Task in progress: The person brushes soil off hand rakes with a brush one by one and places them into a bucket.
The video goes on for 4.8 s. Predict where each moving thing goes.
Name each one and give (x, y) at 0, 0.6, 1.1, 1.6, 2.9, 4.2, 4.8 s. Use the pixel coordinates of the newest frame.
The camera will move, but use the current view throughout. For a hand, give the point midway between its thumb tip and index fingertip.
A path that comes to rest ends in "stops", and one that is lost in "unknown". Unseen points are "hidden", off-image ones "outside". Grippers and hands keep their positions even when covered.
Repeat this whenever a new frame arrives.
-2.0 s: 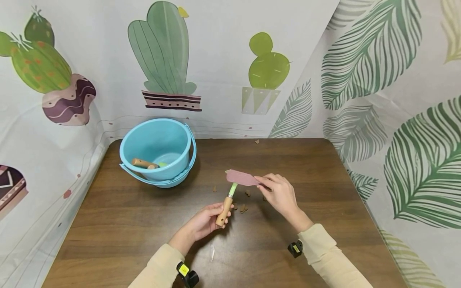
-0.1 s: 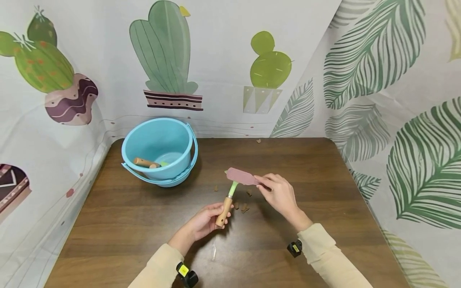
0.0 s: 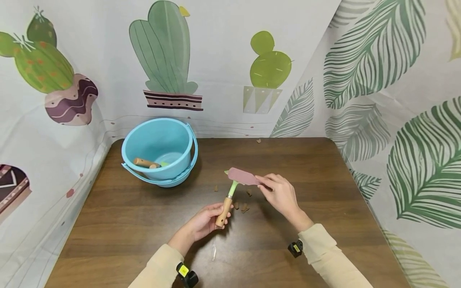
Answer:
green hand rake with wooden handle: (230, 197) (229, 197) (229, 196) (228, 196) (226, 196) (224, 196) (219, 193)
pink brush: (247, 178) (253, 178) (260, 176) (263, 176) (251, 181) (264, 178) (265, 178)
left hand: (230, 208) (230, 208) (229, 209) (228, 208) (228, 207) (225, 209) (218, 205)
right hand: (259, 182) (265, 182) (270, 181) (274, 181) (262, 184) (276, 182) (277, 182)

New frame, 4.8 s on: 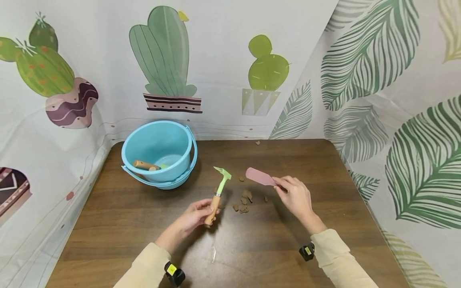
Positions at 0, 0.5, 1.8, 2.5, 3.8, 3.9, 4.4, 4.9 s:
green hand rake with wooden handle: (218, 194) (215, 187) (199, 167) (179, 155) (158, 146) (158, 146) (159, 148) (160, 150)
pink brush: (264, 179) (267, 179) (272, 180) (274, 180) stops
left hand: (218, 207) (212, 198) (191, 174) (170, 163) (151, 150) (151, 150) (153, 150) (156, 154)
right hand: (276, 184) (278, 184) (283, 184) (285, 184) stops

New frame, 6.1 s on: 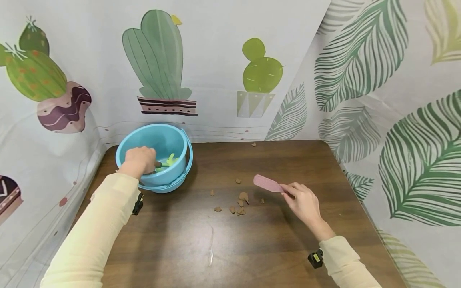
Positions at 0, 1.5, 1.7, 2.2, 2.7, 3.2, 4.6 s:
pink brush: hidden (272, 185) (273, 185) (277, 182) (282, 182) stops
left hand: (156, 164) (153, 162) (155, 163) (158, 168) (160, 172) (160, 172) (164, 168)

